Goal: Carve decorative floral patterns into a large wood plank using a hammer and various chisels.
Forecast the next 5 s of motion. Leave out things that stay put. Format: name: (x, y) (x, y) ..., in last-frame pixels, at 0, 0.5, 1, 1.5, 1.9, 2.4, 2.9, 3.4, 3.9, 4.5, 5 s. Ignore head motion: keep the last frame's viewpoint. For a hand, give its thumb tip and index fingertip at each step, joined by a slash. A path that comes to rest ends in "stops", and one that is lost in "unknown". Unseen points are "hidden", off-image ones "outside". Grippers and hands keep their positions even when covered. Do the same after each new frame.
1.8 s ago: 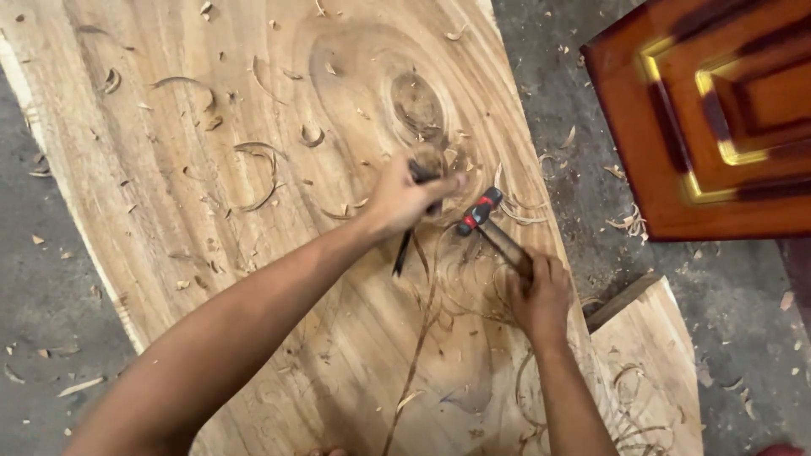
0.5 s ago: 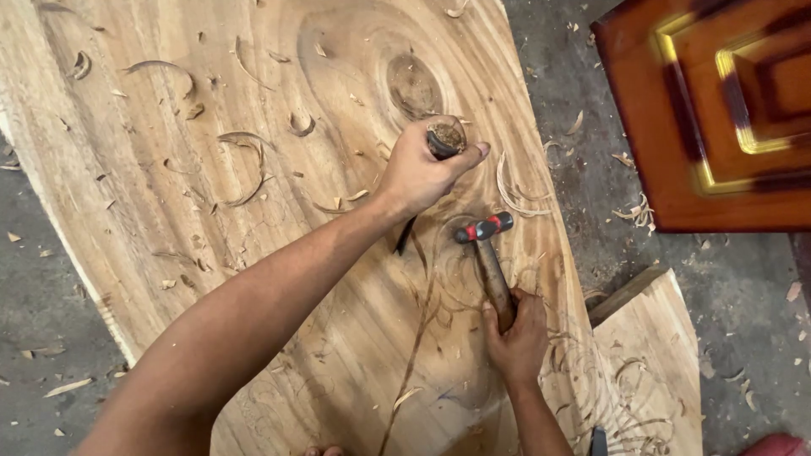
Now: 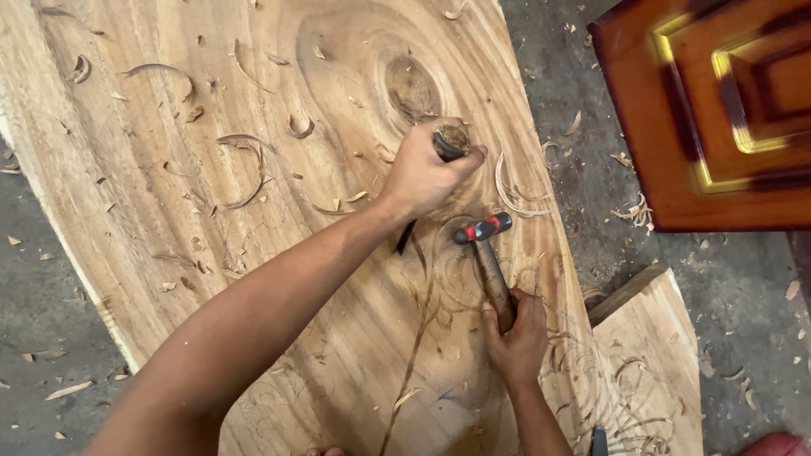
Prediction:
red and black hammer with wooden handle: (490, 262) (579, 247) (563, 145) (520, 160) (495, 160) (491, 171) (488, 171) (483, 174) (492, 187) (522, 182) (523, 187)
dark steel chisel with wooden handle: (433, 175) (441, 173) (443, 178) (440, 189) (439, 197) (439, 205) (436, 208) (433, 214) (439, 222) stops
left hand: (483, 152)/(474, 158) (479, 154)/(469, 163) (475, 158)/(473, 162) (474, 162)/(468, 162) (471, 172)/(471, 175) (475, 174)/(472, 178) (465, 178)/(463, 180) (467, 183)/(466, 183) (468, 196)/(466, 199) (469, 201)/(468, 203) (461, 203)/(457, 207)
right hand: (487, 305)/(512, 293) (542, 301)/(561, 285) (568, 190)/(567, 173) (572, 206)/(564, 194) (560, 215)/(537, 192) (553, 209)/(542, 197) (556, 226)/(532, 198) (545, 207)/(532, 196) (549, 222)/(537, 205) (568, 225)/(563, 204) (567, 233)/(562, 213)

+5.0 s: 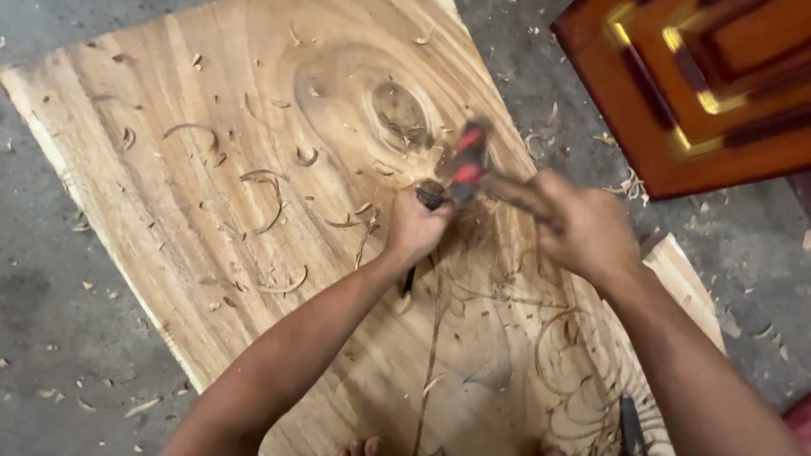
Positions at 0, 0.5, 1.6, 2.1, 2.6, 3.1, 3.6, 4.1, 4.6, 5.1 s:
red and black hammer with wooden handle: (494, 181) (491, 194) (561, 151) (545, 175) (547, 181) (535, 204) (509, 218) (510, 237) (492, 254) (480, 269)
dark steel chisel with wooden handle: (422, 225) (423, 232) (417, 240) (414, 245) (414, 250) (415, 258) (415, 262) (416, 273) (415, 283) (409, 296)
left hand: (445, 205)/(442, 209) (451, 209)/(446, 212) (444, 216)/(439, 221) (440, 225)/(439, 227) (442, 228)/(435, 236) (443, 236)/(435, 244) (442, 242)/(437, 247) (441, 254)/(434, 259) (443, 259)/(438, 266) (435, 286)/(434, 281)
right hand: (541, 216)/(533, 199) (547, 222)/(532, 200) (552, 195)/(555, 188) (552, 218)/(549, 209) (553, 221)/(551, 216) (555, 232)/(548, 225) (543, 251)/(538, 237) (552, 270)/(539, 258) (542, 260)/(536, 247) (514, 285)/(514, 261)

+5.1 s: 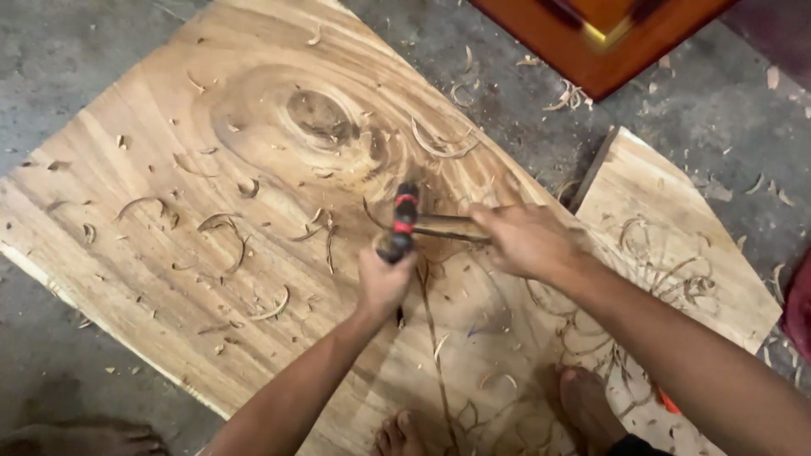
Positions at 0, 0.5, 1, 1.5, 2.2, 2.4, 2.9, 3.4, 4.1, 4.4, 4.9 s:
red and black hammer with wooden handle: (432, 225) (480, 269) (483, 277) (483, 277) (469, 233) (468, 231) (574, 113) (484, 95) (540, 73) (440, 151) (429, 166)
dark steel chisel with wooden handle: (394, 274) (287, 243) (305, 286) (268, 250) (372, 184) (385, 182) (386, 197) (391, 205) (392, 199) (383, 207) (383, 214)
left hand: (415, 256)/(412, 252) (325, 234)/(317, 241) (355, 269)/(357, 258) (318, 248)/(290, 262) (393, 160)/(384, 176) (406, 164)/(395, 155) (405, 183)/(395, 182) (402, 189)/(398, 192) (405, 189)/(405, 198) (400, 196)/(399, 200) (400, 210)/(399, 215)
right hand: (480, 228)/(471, 206) (506, 291)/(509, 266) (426, 350)/(420, 342) (530, 272)/(501, 256) (489, 257)/(477, 224) (492, 256)/(481, 221) (530, 164)/(528, 147) (475, 148)/(453, 135) (524, 67)/(526, 73) (473, 158)/(463, 153) (460, 179)/(457, 176)

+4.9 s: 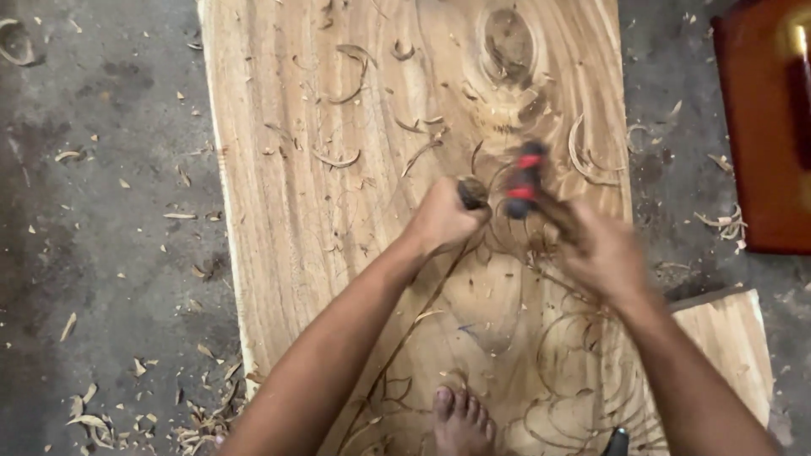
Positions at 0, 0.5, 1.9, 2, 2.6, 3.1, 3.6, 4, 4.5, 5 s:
red and black hammer with wooden handle: (542, 201) (537, 199) (660, 203) (512, 217) (542, 225) (522, 235) (518, 235) (668, 219) (712, 259) (743, 257)
dark steel chisel with wooden handle: (465, 206) (465, 208) (471, 214) (462, 221) (457, 230) (453, 235) (461, 240) (471, 237) (468, 246) (465, 253)
left hand: (481, 216)/(477, 219) (481, 214)/(480, 214) (490, 222)/(486, 223) (483, 224)/(480, 226) (474, 239)/(468, 242) (472, 238)/(469, 240) (482, 242)/(482, 238) (486, 243)/(483, 245) (482, 252)/(478, 255) (479, 258)/(476, 257)
right hand: (557, 237)/(557, 233) (560, 246)/(552, 219) (584, 231)/(588, 226) (564, 246)/(566, 238) (568, 260)/(561, 243) (554, 271)/(550, 253) (540, 274)/(539, 255) (561, 252)/(567, 231) (570, 252)/(573, 251) (671, 235)/(685, 231)

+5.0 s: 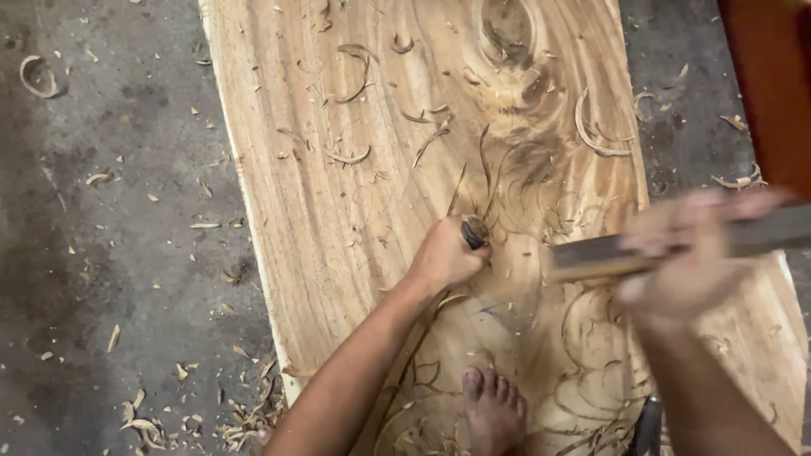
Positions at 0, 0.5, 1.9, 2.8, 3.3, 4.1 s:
red and black hammer with wooden handle: (735, 236) (748, 236) (554, 242) (480, 263) (468, 272) (711, 260)
dark steel chisel with wooden handle: (465, 243) (459, 246) (421, 267) (429, 269) (430, 277) (425, 281)
left hand: (480, 248)/(476, 247) (474, 248)/(469, 251) (443, 270)/(439, 270) (444, 278)/(443, 280) (448, 283)/(444, 283) (441, 290)/(435, 292)
right hand: (667, 212)/(681, 207) (656, 219)/(665, 211) (560, 267)/(556, 251) (511, 301)/(503, 279) (502, 294)/(496, 279) (599, 282)/(592, 267)

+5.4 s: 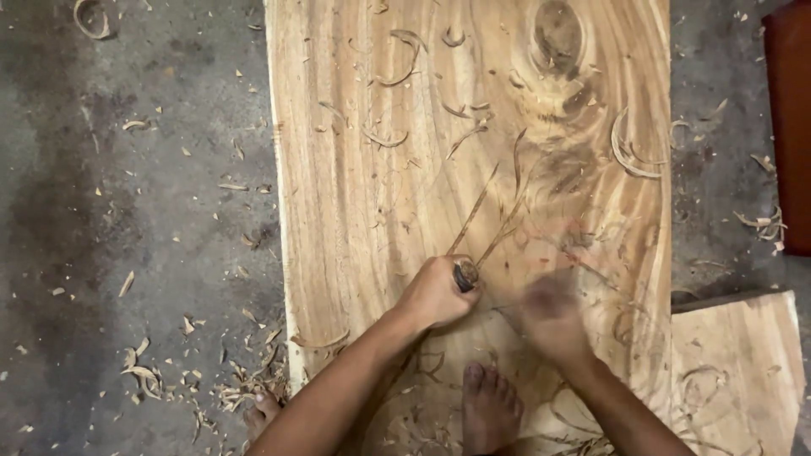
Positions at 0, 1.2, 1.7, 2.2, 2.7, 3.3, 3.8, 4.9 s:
red and black hammer with wooden handle: (555, 279) (506, 271) (500, 290) (487, 296) (474, 294) (472, 297) (463, 291) (487, 241)
dark steel chisel with wooden handle: (456, 282) (430, 288) (433, 298) (431, 303) (430, 299) (418, 308) (415, 309) (439, 352)
left hand: (470, 294)/(465, 296) (445, 295)/(442, 297) (445, 307)/(445, 303) (447, 305)/(442, 304) (442, 309)/(441, 307) (440, 314)/(442, 304) (433, 315)/(431, 312) outside
right hand: (540, 302)/(542, 284) (535, 312)/(528, 284) (528, 318)/(524, 290) (522, 326)/(517, 293) (509, 325)/(500, 296) (503, 329)/(496, 295) (530, 308)/(518, 297) (503, 267)/(505, 248)

